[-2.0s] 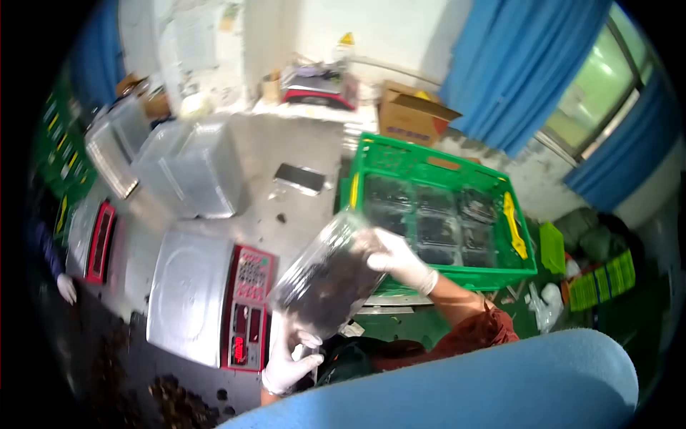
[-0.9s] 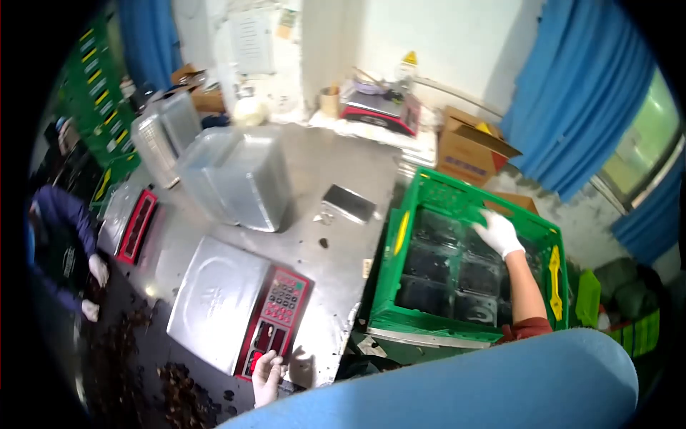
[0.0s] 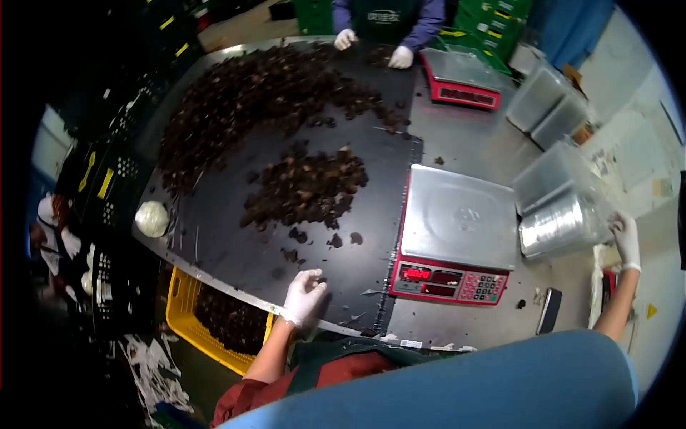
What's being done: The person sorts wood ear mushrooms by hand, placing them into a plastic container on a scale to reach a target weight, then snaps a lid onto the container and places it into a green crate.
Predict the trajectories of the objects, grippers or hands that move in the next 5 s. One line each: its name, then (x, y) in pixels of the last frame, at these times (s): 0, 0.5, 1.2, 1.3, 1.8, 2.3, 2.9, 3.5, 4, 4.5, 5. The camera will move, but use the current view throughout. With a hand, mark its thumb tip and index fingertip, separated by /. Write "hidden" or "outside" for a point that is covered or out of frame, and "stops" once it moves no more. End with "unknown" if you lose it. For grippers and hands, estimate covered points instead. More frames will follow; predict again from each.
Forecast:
clear plastic clamshell container: (566, 222) (587, 218) (473, 234) (474, 228) stops
left hand: (323, 286)/(320, 274) (290, 263)/(283, 250) (321, 254)/(315, 235) (323, 251)/(320, 237) (227, 265)/(224, 261) (189, 282)/(185, 276) (255, 269)/(251, 249) (233, 252)/(219, 235) (191, 263)/(176, 258) (272, 227)/(269, 213) (277, 271)/(277, 262)
right hand: (610, 228)/(609, 221) (623, 220)/(624, 216) (421, 270)/(428, 247) (367, 274)/(367, 257) (242, 282)/(236, 268) (213, 292)/(210, 270) (288, 278)/(282, 258) (251, 288)/(246, 269) (280, 227)/(279, 223) (301, 256)/(299, 238) (296, 280)/(288, 254)

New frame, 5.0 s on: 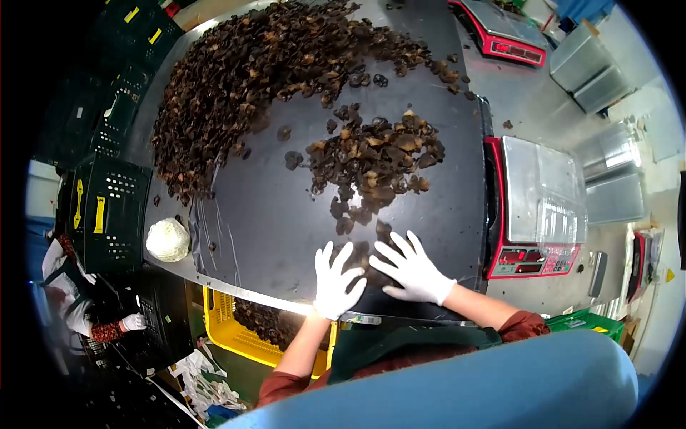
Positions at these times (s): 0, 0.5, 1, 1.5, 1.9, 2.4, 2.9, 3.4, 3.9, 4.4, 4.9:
left hand: (360, 279)/(360, 268) (354, 201)/(350, 187) (349, 224)/(343, 211) (375, 226)/(374, 221) (354, 269)/(357, 258) (237, 332)/(255, 314) (325, 257)/(326, 249) (353, 243)/(355, 232) (360, 219)/(359, 217) (240, 282)/(223, 268) (371, 234)/(373, 217)
right hand: (389, 286)/(376, 258) (395, 230)/(383, 223) (386, 209)/(391, 196) (441, 220)/(432, 215) (367, 283)/(360, 259) (368, 288)/(358, 271) (437, 261)/(441, 235) (452, 258)/(453, 239) (422, 232)/(422, 220) (365, 284)/(356, 265) (431, 232)/(420, 222)

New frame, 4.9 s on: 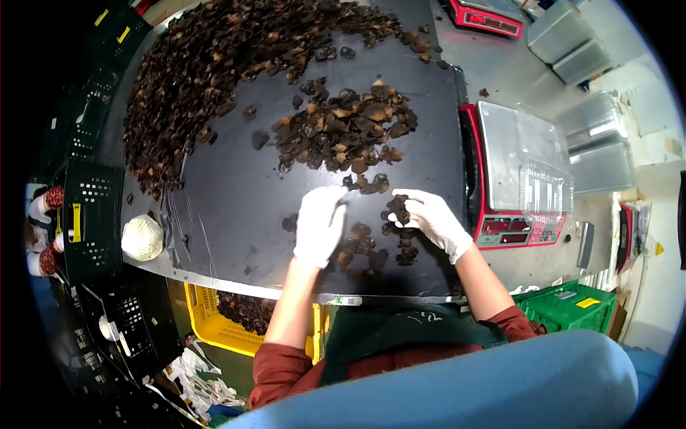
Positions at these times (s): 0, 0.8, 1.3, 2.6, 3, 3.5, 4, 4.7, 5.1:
left hand: (342, 209)/(342, 190) (266, 203)/(279, 198) (286, 226)/(281, 214) (317, 256)/(305, 236) (306, 264)/(285, 241) (291, 272)/(258, 251) (311, 280)/(269, 259) (309, 246)/(301, 234) (320, 264)/(315, 260)
right hand: (406, 203)/(394, 193) (388, 268)/(376, 243) (410, 201)/(403, 202) (350, 254)/(346, 230) (358, 234)/(349, 219) (330, 230)/(328, 227) (293, 266)/(280, 236) (410, 191)/(386, 195) (417, 210)/(413, 200)

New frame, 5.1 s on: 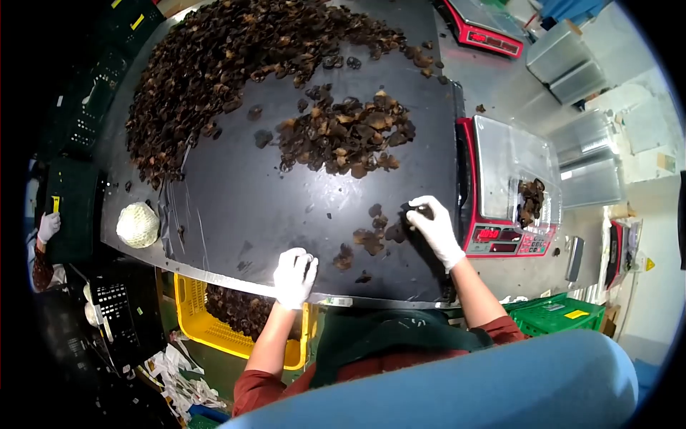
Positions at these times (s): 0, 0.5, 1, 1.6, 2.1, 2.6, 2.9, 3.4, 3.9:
left hand: (313, 262)/(309, 258) (362, 277)/(360, 254) (365, 261)/(361, 252) (537, 181)/(530, 180) (531, 182)/(527, 165) (377, 239)/(384, 230) (317, 249)/(322, 242) (223, 238)/(206, 225) (292, 130)/(280, 118)
right hand: (411, 215)/(408, 205) (365, 246)/(361, 233) (425, 190)/(415, 193) (575, 207)/(572, 200) (579, 209)/(581, 199) (456, 296)/(450, 278) (395, 303)/(388, 295) (320, 284)/(314, 267) (397, 110)/(404, 100)

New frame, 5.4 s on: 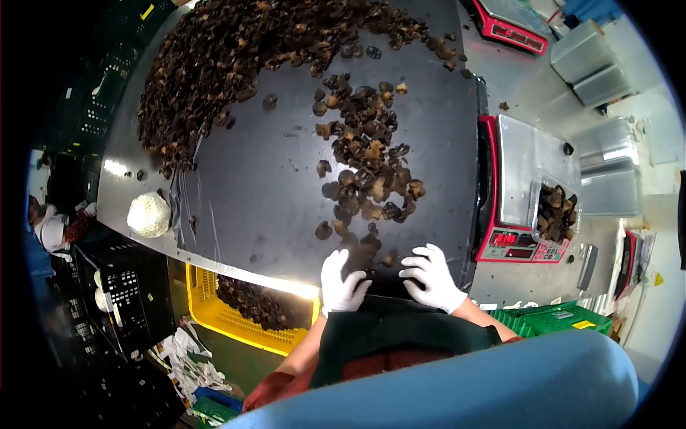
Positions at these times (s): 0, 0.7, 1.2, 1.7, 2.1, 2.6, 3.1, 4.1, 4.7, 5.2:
left hand: (367, 283)/(363, 273) (351, 281)/(344, 278) (333, 271)/(320, 252) (350, 284)/(345, 278) (336, 268)/(321, 250) (373, 254)/(371, 236) (312, 217)/(323, 216) (579, 217)/(589, 197) (561, 202)/(563, 173) (568, 247)/(578, 222)
right hand: (408, 280)/(404, 273) (352, 237)/(346, 219) (379, 196)/(381, 179) (345, 259)/(336, 234) (412, 270)/(420, 246) (386, 267)/(383, 247) (469, 215)/(441, 210) (607, 211)/(605, 198) (590, 169)/(585, 158) (577, 234)/(575, 204)

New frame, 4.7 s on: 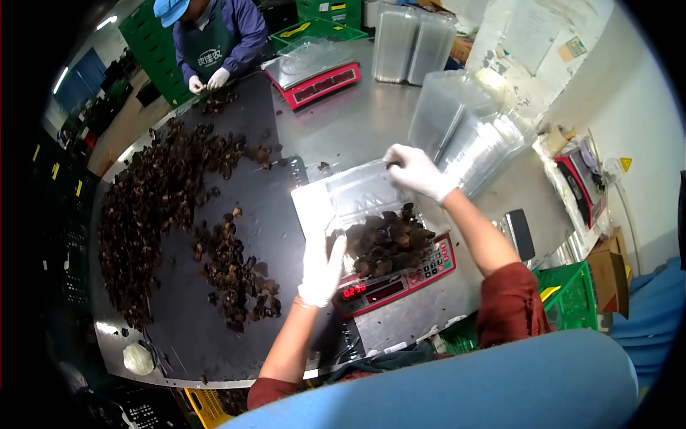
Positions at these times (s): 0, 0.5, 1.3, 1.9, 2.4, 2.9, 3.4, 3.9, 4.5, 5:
left hand: (346, 241)/(334, 214) (409, 265)/(405, 235) (272, 264)/(266, 247) (256, 306)/(245, 295) (248, 310)/(239, 299) (264, 303)/(257, 290) (344, 275)/(339, 254) (328, 269)/(324, 247) (354, 249)/(352, 229) (365, 251)/(357, 234)
right hand: (395, 169)/(388, 163) (422, 242)/(401, 215) (364, 259)/(353, 251) (310, 247)/(308, 236) (328, 245)/(325, 235) (396, 166)/(397, 157) (408, 164)/(408, 159) (375, 219)/(377, 213) (382, 232)/(375, 226) (371, 236)/(371, 229)

